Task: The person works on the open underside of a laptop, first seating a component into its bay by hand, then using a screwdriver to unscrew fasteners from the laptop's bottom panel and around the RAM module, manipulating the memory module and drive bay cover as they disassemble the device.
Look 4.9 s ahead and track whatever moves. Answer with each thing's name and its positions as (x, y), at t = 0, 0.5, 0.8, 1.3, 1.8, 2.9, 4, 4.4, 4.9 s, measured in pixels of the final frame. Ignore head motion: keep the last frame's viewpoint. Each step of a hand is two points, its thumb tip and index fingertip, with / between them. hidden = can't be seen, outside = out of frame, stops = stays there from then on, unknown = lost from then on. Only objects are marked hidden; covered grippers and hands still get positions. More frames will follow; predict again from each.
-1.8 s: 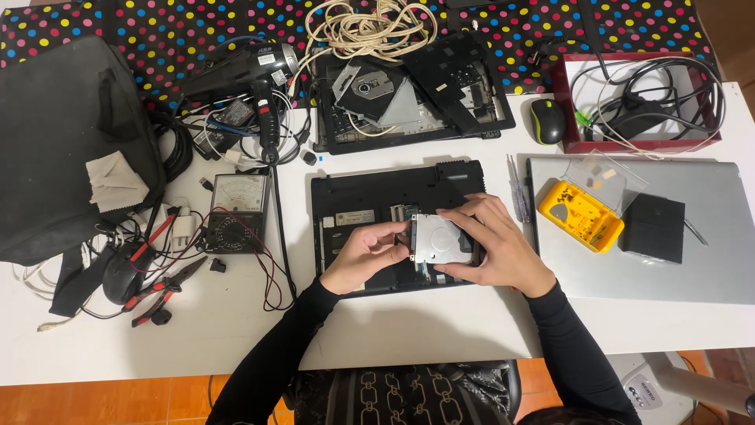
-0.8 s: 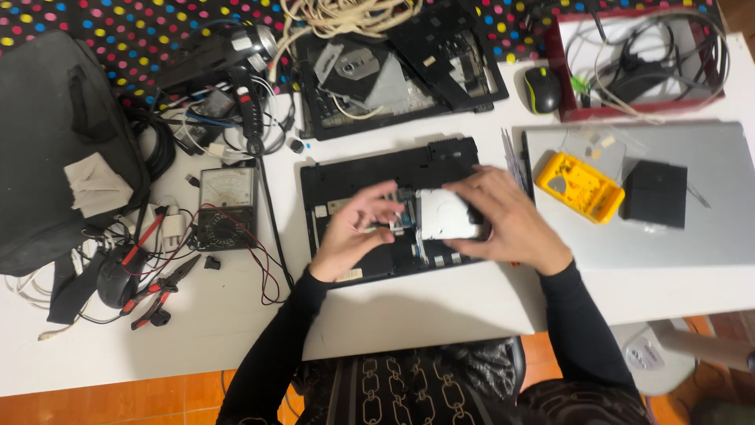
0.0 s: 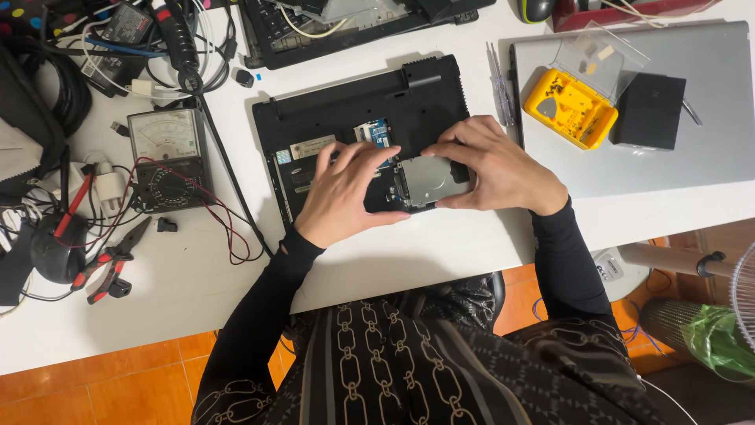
left hand: (406, 219)/(394, 147) (405, 217)/(396, 157) (407, 221)/(399, 162) (407, 220)/(399, 162) (406, 220)/(400, 163) (407, 215)/(404, 166) (408, 223)/(411, 189) (408, 221)/(410, 190) (384, 199)/(385, 181)
right hand: (445, 208)/(426, 156) (436, 214)/(420, 163) (435, 218)/(419, 166) (433, 223)/(417, 169) (431, 223)/(420, 171) (456, 187)/(464, 171) (442, 201)/(440, 183) (439, 202)/(437, 182) (439, 208)/(439, 188)

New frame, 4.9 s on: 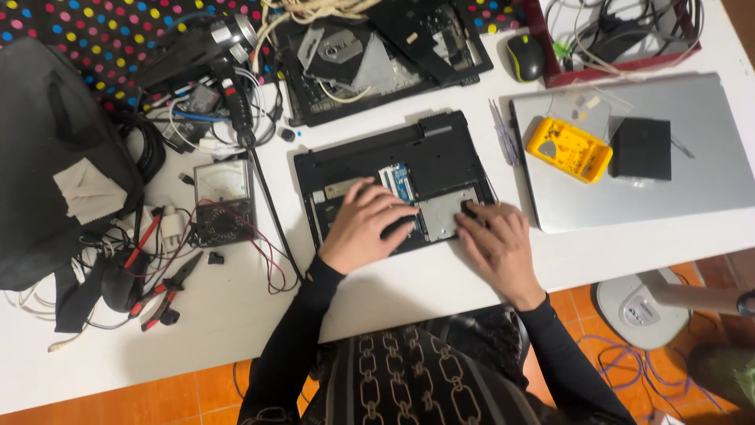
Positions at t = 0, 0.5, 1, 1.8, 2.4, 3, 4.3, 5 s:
left hand: (412, 227)/(412, 212) (396, 205)/(395, 199) (407, 228)/(402, 222) (412, 227)/(407, 220) (401, 220)/(402, 212) (403, 221)/(401, 216) (409, 232)/(402, 222) (410, 242)/(399, 213)
right hand: (461, 235)/(461, 216) (432, 229)/(433, 221) (416, 237)/(418, 225) (420, 232)/(422, 223) (423, 229)/(427, 223) (423, 232)/(425, 222) (418, 233)/(424, 231) (421, 233)/(429, 229)

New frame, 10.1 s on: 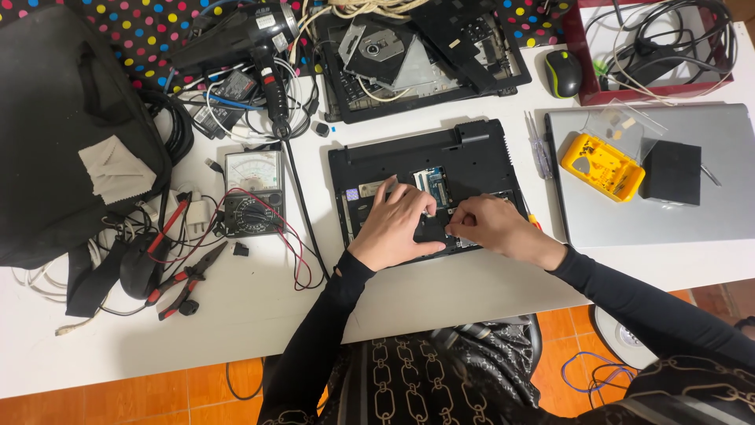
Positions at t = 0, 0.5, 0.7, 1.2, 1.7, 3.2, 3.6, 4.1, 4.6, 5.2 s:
left hand: (440, 247)/(428, 214) (440, 248)/(427, 214) (440, 248)/(427, 214) (441, 248)/(428, 213) (441, 246)/(427, 212) (439, 233)/(425, 202) (438, 232)/(425, 203) (438, 226)/(430, 198) (441, 236)/(430, 204) (440, 254)/(436, 240)
right hand: (450, 232)/(459, 229) (451, 234)/(458, 229) (451, 234)/(457, 230) (451, 232)/(459, 228) (452, 233)/(458, 230) (447, 220)/(458, 218) (451, 229)/(449, 217) (454, 227)/(456, 218) (451, 222)/(456, 219) (450, 240)/(453, 228)

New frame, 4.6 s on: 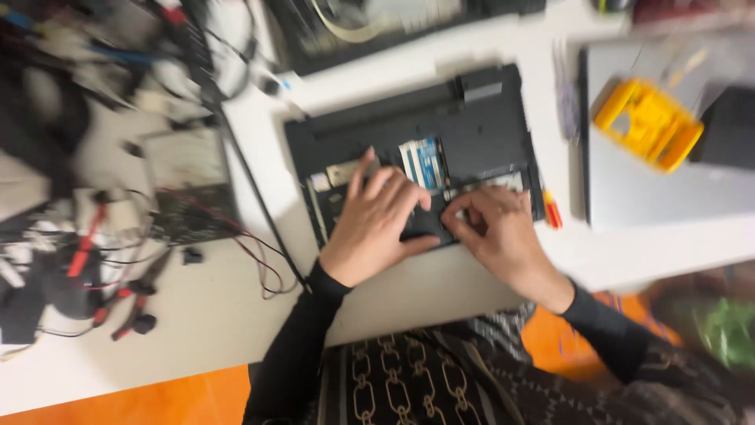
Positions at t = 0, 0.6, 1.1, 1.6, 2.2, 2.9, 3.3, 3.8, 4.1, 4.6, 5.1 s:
left hand: (434, 238)/(420, 203) (433, 259)/(428, 241) stops
right hand: (446, 221)/(452, 216) (445, 238)/(448, 223) (441, 235)/(444, 221) (441, 236)/(447, 225) (441, 234)/(448, 225) (439, 231)/(450, 225) (439, 228)/(448, 223) stops

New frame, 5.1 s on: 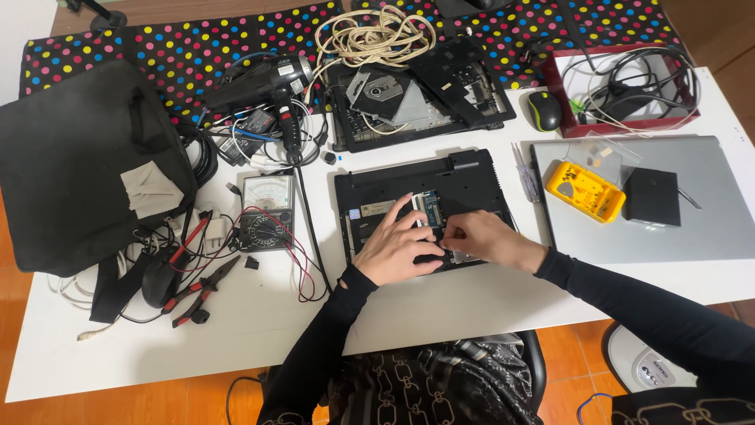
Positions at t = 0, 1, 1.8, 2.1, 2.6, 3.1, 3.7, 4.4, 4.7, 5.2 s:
long screwdriver with orange-red handle: (521, 230) (521, 230) (592, 240) (709, 247) (680, 195) (657, 155) (690, 155) (682, 161) stops
left hand: (440, 265)/(436, 256) (443, 269)/(442, 256) (448, 266)/(449, 251) (449, 269)/(449, 244) (463, 265)/(465, 225) (580, 197)/(580, 191) (584, 197)/(580, 193) (559, 203)/(563, 202) (559, 207)/(563, 206) (573, 213)/(576, 200)
right hand: (445, 245)/(450, 241) (532, 260)/(537, 244) (611, 248)/(614, 246) outside/(754, 240) unknown

